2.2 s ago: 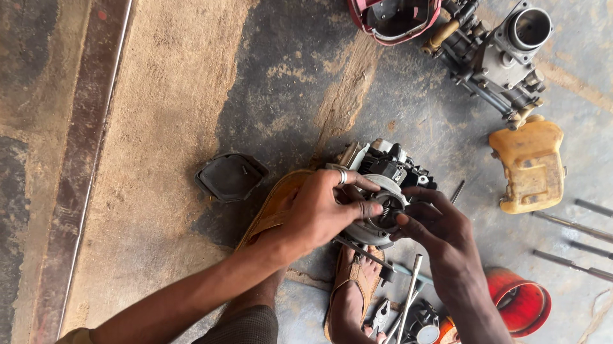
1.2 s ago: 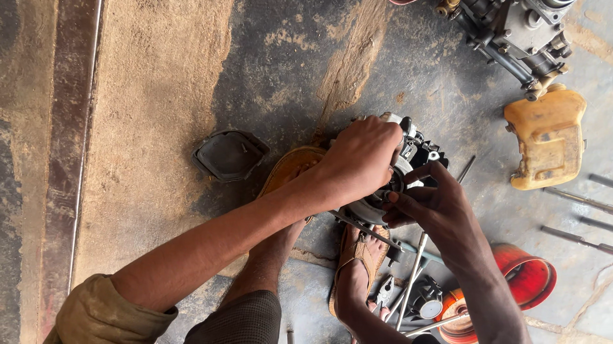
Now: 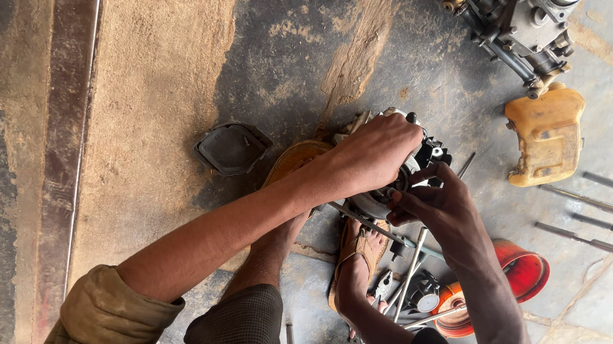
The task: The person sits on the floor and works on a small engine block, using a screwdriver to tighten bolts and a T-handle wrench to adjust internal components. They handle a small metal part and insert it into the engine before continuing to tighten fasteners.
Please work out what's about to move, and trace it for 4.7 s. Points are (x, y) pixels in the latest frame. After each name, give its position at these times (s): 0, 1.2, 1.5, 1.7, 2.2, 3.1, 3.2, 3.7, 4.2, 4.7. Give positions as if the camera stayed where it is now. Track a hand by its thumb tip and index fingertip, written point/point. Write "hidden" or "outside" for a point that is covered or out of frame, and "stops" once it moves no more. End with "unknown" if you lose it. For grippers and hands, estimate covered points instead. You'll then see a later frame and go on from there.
left hand: (399, 152)/(402, 145) (401, 165)/(402, 148) (403, 161)/(404, 143) (404, 164)/(403, 147) (402, 163)/(402, 150) (401, 164)/(398, 154) (397, 166)/(397, 160) (401, 165)/(403, 151) (405, 166)/(403, 155) (408, 168)/(407, 155)

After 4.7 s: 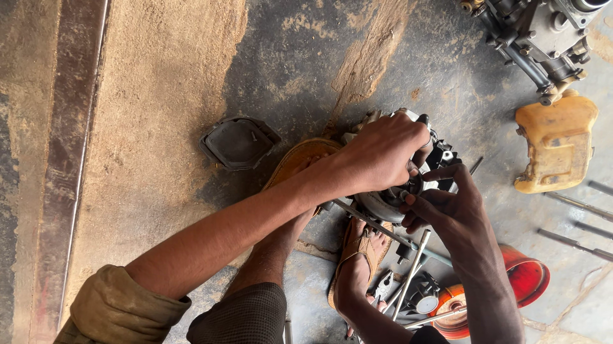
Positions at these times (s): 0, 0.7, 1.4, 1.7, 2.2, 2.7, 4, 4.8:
left hand: (414, 169)/(414, 157) (412, 161)/(416, 156) (387, 194)/(391, 180) (381, 183)/(401, 169) (397, 201)/(421, 164) (393, 192)/(422, 158) (393, 196)/(420, 162) (387, 193)/(417, 163)
right hand: (409, 198)/(423, 180) (411, 197)/(425, 178) (407, 199)/(414, 185) (407, 201)/(407, 184) (400, 200)/(409, 189) (392, 202)/(409, 197) (397, 210)/(398, 187) (393, 202)/(408, 189)

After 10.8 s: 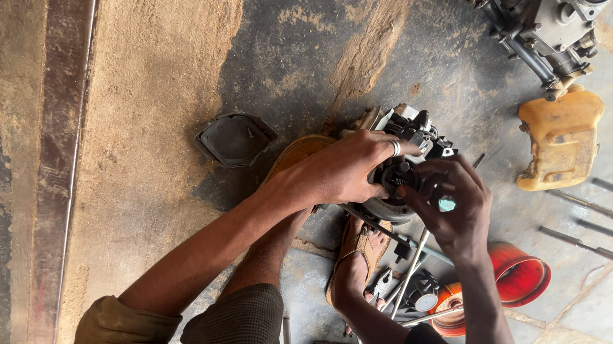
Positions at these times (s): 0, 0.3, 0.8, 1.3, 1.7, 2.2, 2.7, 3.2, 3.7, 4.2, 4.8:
left hand: (389, 198)/(419, 150) (391, 198)/(426, 135) (394, 197)/(420, 137) (387, 197)/(413, 139) (390, 197)/(414, 138) (388, 196)/(413, 139) (393, 196)/(409, 143) (391, 196)/(406, 144) (390, 195)/(404, 145) (390, 194)/(401, 150) (389, 195)/(401, 150)
right hand: (403, 188)/(420, 168) (405, 175)/(405, 158) (399, 173)/(407, 166) (393, 169)/(409, 167) (410, 179)/(408, 163) (404, 177)/(403, 162) (398, 172)/(411, 160) (397, 184)/(407, 156) (396, 177)/(402, 162) (394, 177)/(408, 164) (395, 174)/(401, 160)

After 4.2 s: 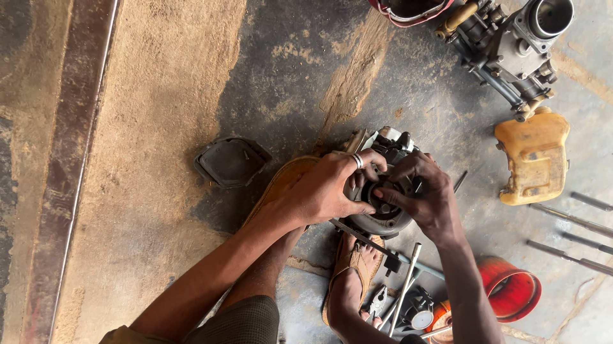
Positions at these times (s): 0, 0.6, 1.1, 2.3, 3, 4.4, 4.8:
left hand: (375, 212)/(382, 170) (374, 212)/(382, 170) (374, 214)/(380, 170) (373, 211)/(378, 171) (374, 212)/(377, 173) (385, 227)/(385, 197) (381, 228)/(390, 204)
right hand: (379, 195)/(391, 182) (380, 192)/(384, 179) (379, 198)/(389, 180) (382, 193)/(388, 180) (380, 192)/(390, 179) (443, 175)/(440, 170) (439, 220)/(449, 201)

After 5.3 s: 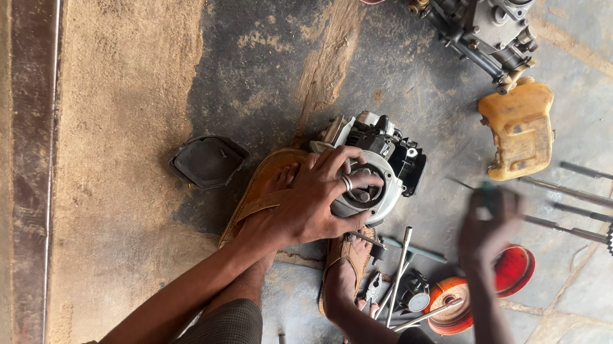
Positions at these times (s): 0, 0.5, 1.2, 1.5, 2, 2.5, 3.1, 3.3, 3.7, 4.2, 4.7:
T-handle wrench with teal grip: (473, 189) (444, 185) (399, 171) (396, 167) (405, 165) (413, 166) stops
left hand: (364, 222)/(368, 190) (366, 216)/(363, 194) (372, 211)/(358, 189) (364, 209)/(366, 195) (360, 210)/(366, 194) (362, 217)/(364, 196) (372, 212)/(362, 189) (362, 209)/(365, 194) (372, 207)/(361, 189) (365, 208)/(359, 191) (363, 209)/(362, 193)
right hand: (479, 192)/(478, 191) (469, 182)/(480, 167) (417, 167)/(418, 152) (414, 161)/(413, 147) (418, 174)/(445, 130) (436, 187)/(450, 166) (418, 185)/(426, 172) (416, 184)/(424, 171) (401, 189)/(403, 183) stops

